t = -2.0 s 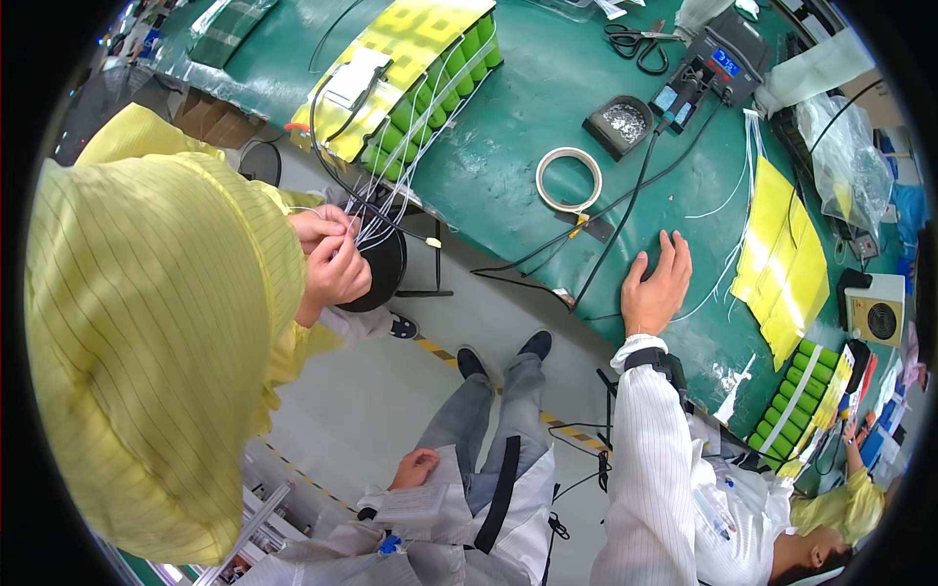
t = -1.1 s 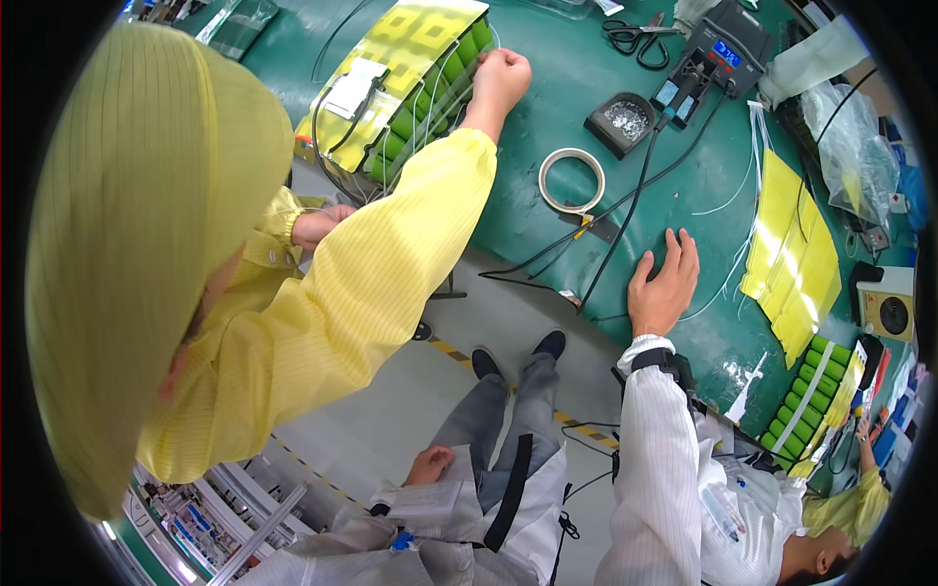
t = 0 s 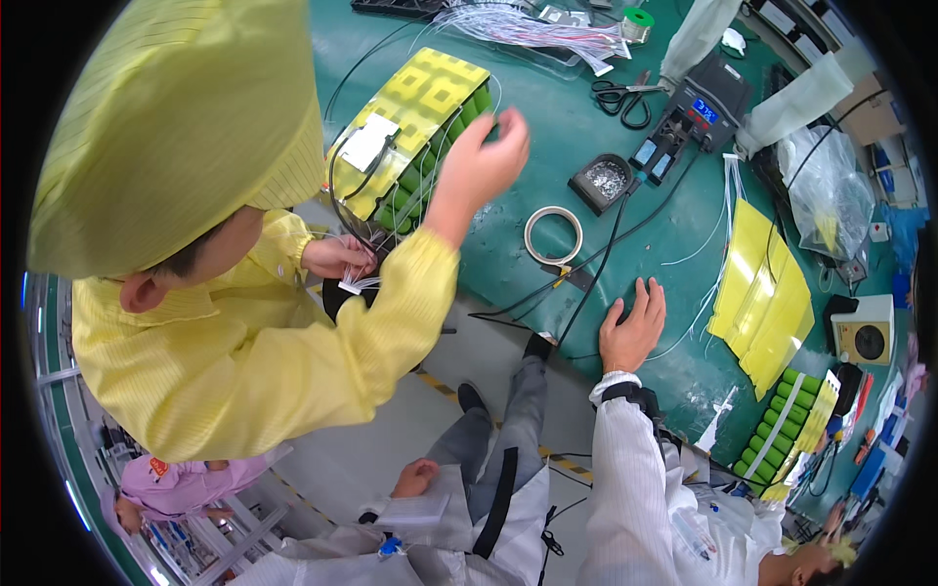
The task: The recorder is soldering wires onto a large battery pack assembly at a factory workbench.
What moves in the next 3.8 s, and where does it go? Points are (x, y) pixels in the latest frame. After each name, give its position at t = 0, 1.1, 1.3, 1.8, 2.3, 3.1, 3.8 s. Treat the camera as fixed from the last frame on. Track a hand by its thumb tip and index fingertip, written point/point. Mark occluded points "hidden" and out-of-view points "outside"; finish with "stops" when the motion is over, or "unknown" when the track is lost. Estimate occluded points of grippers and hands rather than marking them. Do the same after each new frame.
left hand: (435, 471)/(437, 468) (446, 477)/(449, 474) (440, 466)/(442, 461) (361, 348)/(364, 336) (412, 381)/(414, 374) (418, 413)/(421, 409) (429, 418)/(432, 414)

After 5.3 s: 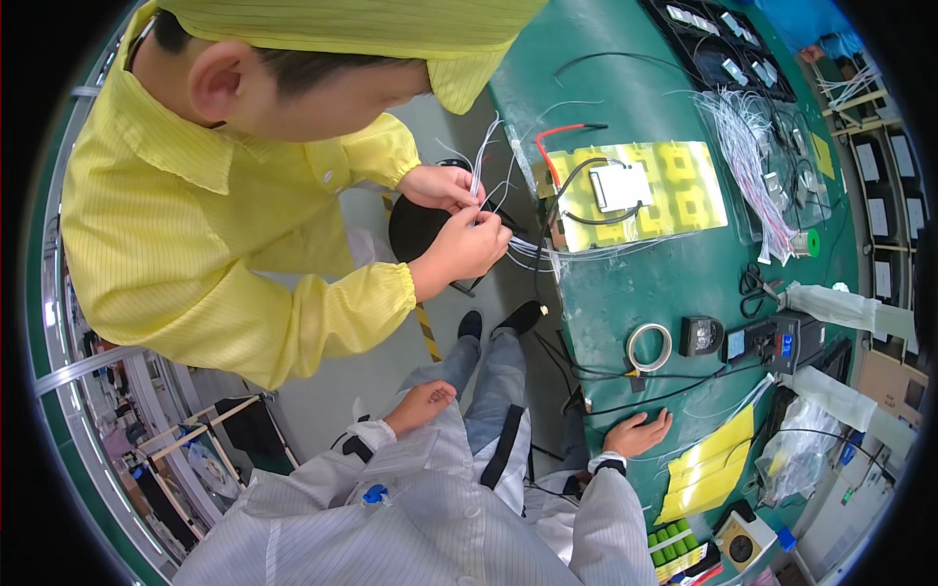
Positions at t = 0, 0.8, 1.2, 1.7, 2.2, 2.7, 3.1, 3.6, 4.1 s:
white wire harness with connector: (481, 208) (481, 208) (481, 208) (481, 208) (468, 226) (495, 229) (499, 214) (486, 236) (482, 235)
left hand: (450, 399)/(452, 395) (459, 389)/(461, 372) (508, 359)/(541, 339) (552, 370)/(578, 349) (497, 343)/(505, 321) (576, 308)/(568, 299) (581, 231)/(580, 229) (582, 274)/(583, 268) (578, 302)/(579, 295)

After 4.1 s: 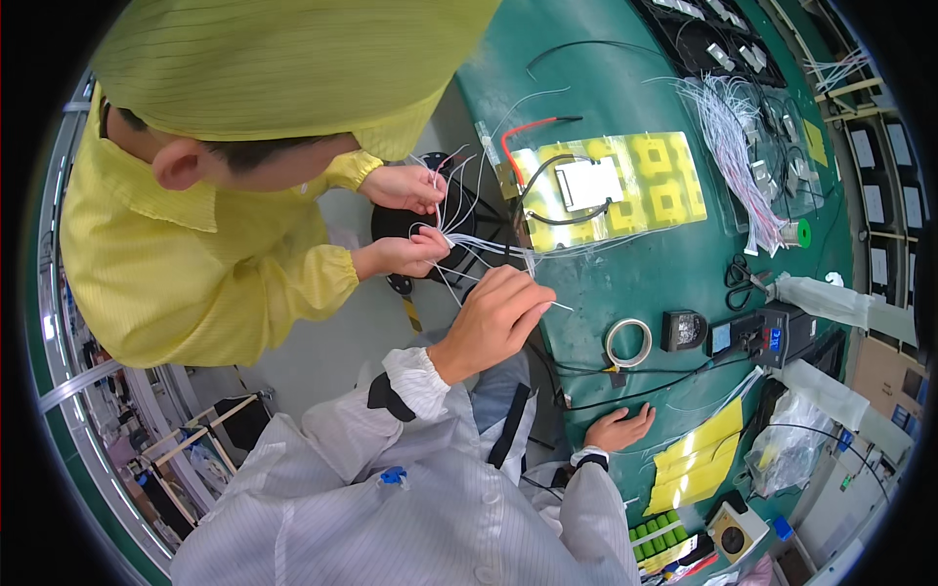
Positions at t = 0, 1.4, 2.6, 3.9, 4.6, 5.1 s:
right hand: (631, 408)/(649, 405) (631, 409)/(649, 406) (631, 409)/(650, 406) (640, 435)/(628, 426) (617, 391)/(608, 386) (602, 375)/(599, 369)

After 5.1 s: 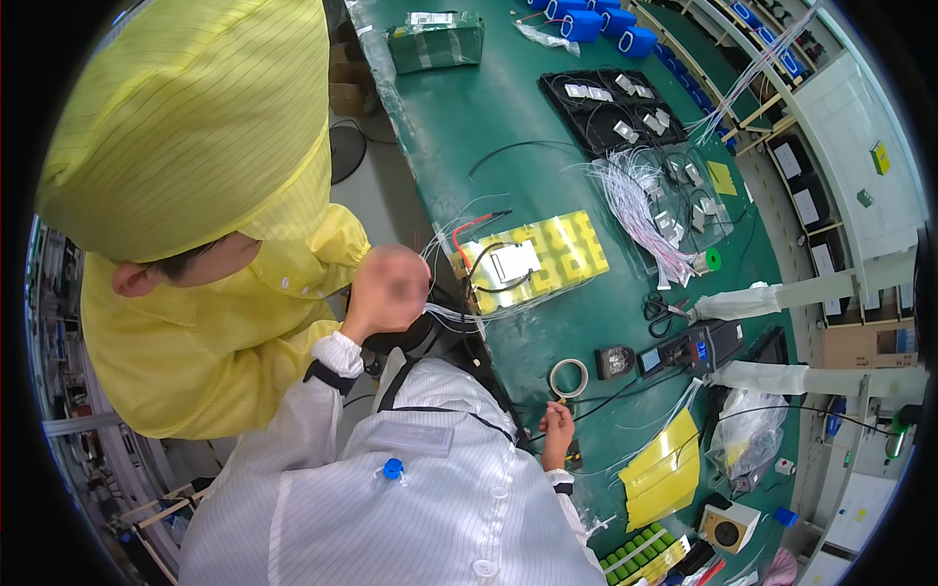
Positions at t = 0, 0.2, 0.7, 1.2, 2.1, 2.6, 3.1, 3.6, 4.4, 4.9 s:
white wire harness with connector: (432, 306) (432, 306) (432, 306) (432, 306) (432, 306) (432, 306) (432, 306) (432, 306) (432, 306) (425, 281)
left hand: (403, 285)/(400, 266) (407, 283)/(400, 263) (392, 284)/(389, 271) (422, 319)/(423, 313) (444, 355)/(441, 354) (444, 356)/(441, 355) (442, 359)/(441, 358) (442, 351)/(442, 349) (463, 198)/(461, 189) (426, 246)/(425, 245)
right hand: (551, 408)/(548, 404) (542, 418)/(541, 414) (537, 426)/(536, 421) (540, 423)/(537, 418) (541, 419)/(538, 418) (542, 419)/(538, 418) (542, 420)/(538, 418) (542, 418)/(537, 416) (567, 347)/(570, 338) (531, 358)/(532, 351)

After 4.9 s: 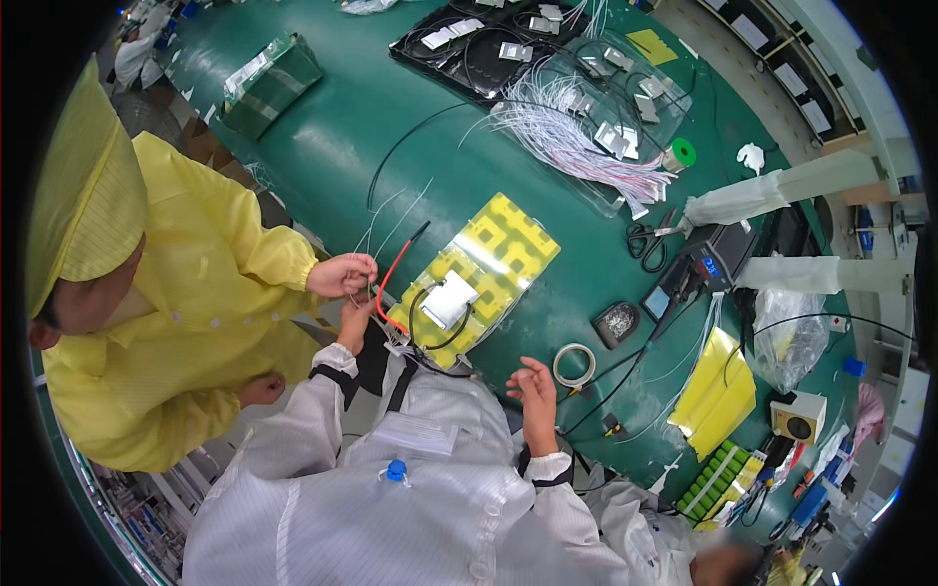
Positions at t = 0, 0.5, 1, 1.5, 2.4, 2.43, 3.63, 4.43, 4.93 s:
white wire harness with connector: (387, 340) (386, 360) (390, 375) (383, 299) (378, 283) (373, 289) (374, 324) (365, 311) (369, 316)
left hand: (373, 297)/(373, 294) (354, 307)/(370, 322) (369, 338)/(388, 353) (359, 235)/(375, 237) (370, 245)/(383, 260) (362, 251)/(377, 265) (385, 286)/(398, 307) (374, 294)/(371, 301) (390, 310)/(381, 308)
right hand: (522, 373)/(522, 361) (497, 370)/(494, 357) (499, 307)/(474, 311) (455, 272)/(429, 278) (441, 367)/(432, 366) (443, 388)/(433, 387) (398, 307)/(403, 306) (407, 317)/(413, 319) (408, 323)/(411, 326)

